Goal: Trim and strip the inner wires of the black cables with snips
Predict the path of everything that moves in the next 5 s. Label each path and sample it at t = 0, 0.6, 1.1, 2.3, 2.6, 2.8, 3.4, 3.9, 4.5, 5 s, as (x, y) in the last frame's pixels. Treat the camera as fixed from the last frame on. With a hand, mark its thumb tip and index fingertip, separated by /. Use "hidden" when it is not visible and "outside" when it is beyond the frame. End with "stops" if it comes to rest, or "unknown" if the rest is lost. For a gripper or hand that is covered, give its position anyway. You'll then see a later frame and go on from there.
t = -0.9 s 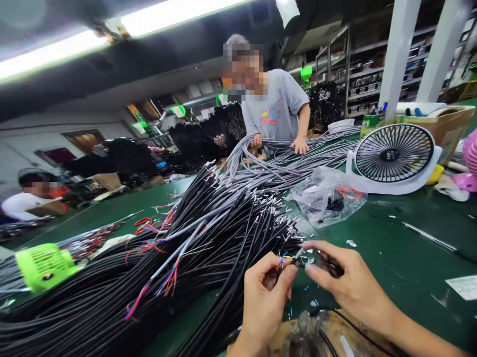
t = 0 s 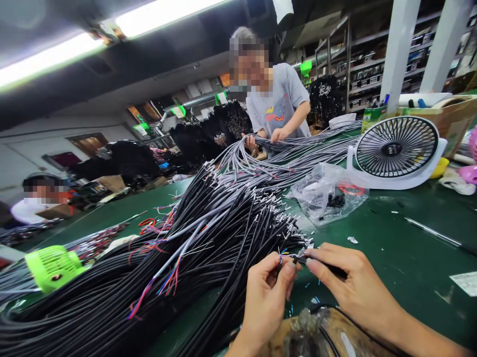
dark metal snips: (328, 267) (329, 268) (334, 261) (341, 274) (336, 259) (329, 263) (329, 271) (329, 261) (328, 298) (339, 263)
black cable with colored inner wires: (294, 259) (294, 261) (304, 266) (308, 281) (301, 269) (286, 260) (291, 263) (293, 262) (295, 266) (302, 266)
left hand: (296, 260)/(299, 275) (301, 265)/(298, 277) (309, 271)/(307, 282) (309, 279)/(308, 308) (299, 269)/(303, 281) (288, 258)/(293, 277) (293, 266)/(293, 283) (298, 263)/(297, 283) (300, 260)/(301, 285) (305, 269)/(309, 280)
right hand: (308, 261)/(296, 258) (311, 264)/(299, 260) (310, 258)/(318, 272) (327, 275)/(325, 290) (317, 259)/(321, 274) (312, 260)/(304, 253) (309, 265)/(295, 265) (308, 266)/(303, 259) (334, 277)/(320, 284) (312, 260)/(313, 268)

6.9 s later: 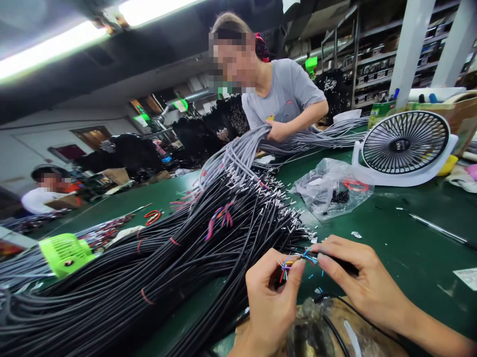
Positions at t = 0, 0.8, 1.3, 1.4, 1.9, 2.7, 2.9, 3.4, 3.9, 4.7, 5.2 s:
dark metal snips: (339, 263) (339, 265) (339, 266) (338, 266) (340, 267) (340, 264) (339, 263) (342, 258) (352, 258) (338, 247) (343, 242)
black cable with colored inner wires: (300, 257) (299, 260) (299, 261) (299, 262) (300, 263) (301, 258) (300, 257) (302, 265) (311, 273) (310, 262) (310, 264)
left hand: (300, 261)/(303, 272) (299, 266)/(301, 273) (299, 266)/(301, 278) (299, 266)/(300, 276) (297, 268)/(301, 274) (295, 265)/(299, 265) (292, 265)/(300, 267) (302, 258)/(298, 288) (315, 279)/(316, 277) (307, 261)/(310, 282) (307, 266)/(311, 274)
right hand: (318, 259)/(305, 257) (316, 260)/(305, 259) (317, 262)/(304, 256) (318, 262)/(304, 255) (318, 263)/(304, 257) (317, 258)/(306, 256) (319, 258)/(306, 254) (318, 261)/(315, 257) (324, 272)/(331, 276) (316, 252)/(324, 256) (313, 259)/(321, 258)

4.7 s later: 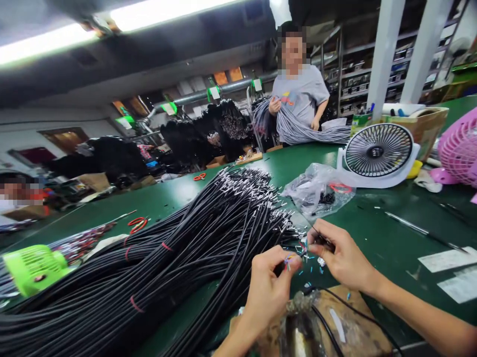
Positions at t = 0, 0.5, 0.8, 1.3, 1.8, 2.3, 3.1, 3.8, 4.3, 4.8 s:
dark metal snips: (323, 241) (327, 236) (327, 246) (330, 240) (330, 247) (333, 243) (333, 249) (333, 245) (329, 260) (323, 250)
black cable with colored inner wires: (300, 256) (300, 258) (301, 260) (297, 256) (299, 255) (295, 253) (300, 259) (294, 254) (297, 257) (301, 269)
left hand: (297, 255)/(299, 274) (297, 260)/(301, 267) (301, 258)/(299, 287) (298, 259)/(300, 275) (301, 259)/(300, 274) (298, 257)/(296, 275) (302, 262)/(306, 278) (300, 257)/(299, 274) (303, 259)/(299, 277) (310, 273)/(298, 281)
right hand: (304, 246)/(311, 250) (301, 252)/(309, 252) (311, 244)/(318, 247) (308, 241)/(307, 249) (311, 247)/(308, 251) (309, 247)/(304, 248) (309, 248)/(307, 256) (311, 249)/(303, 250) (310, 260)/(301, 258) (304, 253)/(302, 261)

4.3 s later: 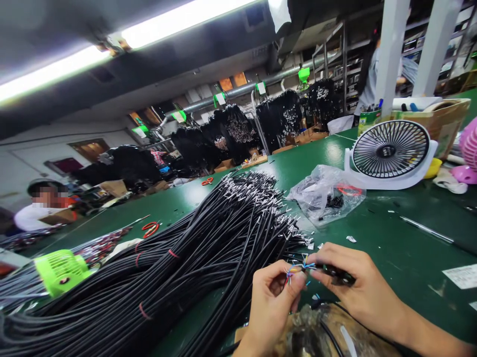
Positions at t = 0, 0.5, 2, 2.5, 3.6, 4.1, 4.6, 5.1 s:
dark metal snips: (335, 274) (329, 262) (330, 276) (331, 277) (333, 269) (333, 255) (327, 255) (337, 256)
black cable with colored inner wires: (300, 269) (304, 283) (292, 277) (293, 277) (292, 266) (301, 274) (301, 268) (290, 262)
left hand: (307, 272)/(303, 291) (315, 289)/(302, 296) (286, 281)/(292, 283) (285, 280)/(293, 282) (295, 267)/(296, 295) (302, 277)/(304, 290) (311, 277)/(305, 303) (294, 263)/(297, 286)
right hand: (315, 273)/(305, 270) (308, 266)/(306, 273) (311, 275)/(294, 268) (309, 274)/(292, 272) (310, 268)/(302, 264) (307, 270)/(315, 268) (314, 250)/(322, 258) (309, 258)/(305, 260)

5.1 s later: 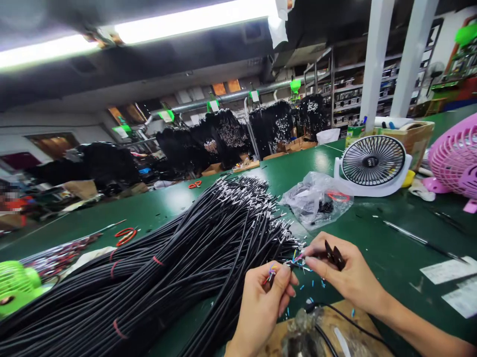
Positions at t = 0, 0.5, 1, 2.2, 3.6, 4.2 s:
dark metal snips: (334, 257) (336, 256) (337, 257) (330, 259) (342, 262) (335, 262)
black cable with colored inner wires: (289, 264) (299, 270) (300, 272) (302, 275) (298, 274) (304, 280)
left hand: (294, 264)/(296, 288) (305, 271)/(300, 294) (304, 273)/(300, 294) (296, 282)/(303, 286) (295, 279)/(300, 282) (297, 283)/(304, 289)
right hand: (308, 259)/(304, 261) (312, 260)/(313, 269) (314, 267)/(311, 271) (312, 273)/(308, 275) (314, 272)/(312, 278) (312, 277)/(311, 278)

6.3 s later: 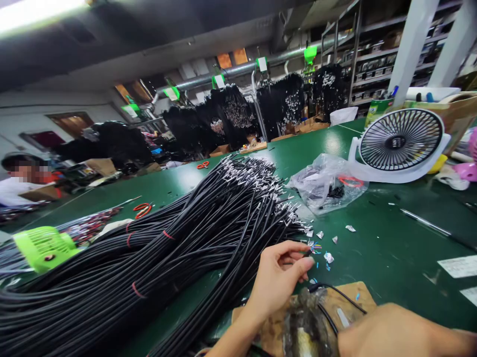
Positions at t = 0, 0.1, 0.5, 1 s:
dark metal snips: hidden (361, 345) (342, 262) (339, 256)
black cable with colored inner wires: (306, 248) (310, 253) (310, 255) (300, 291)
left hand: (316, 260)/(312, 253) (317, 261)/(314, 256) (313, 258)/(314, 268) (291, 309)/(289, 322)

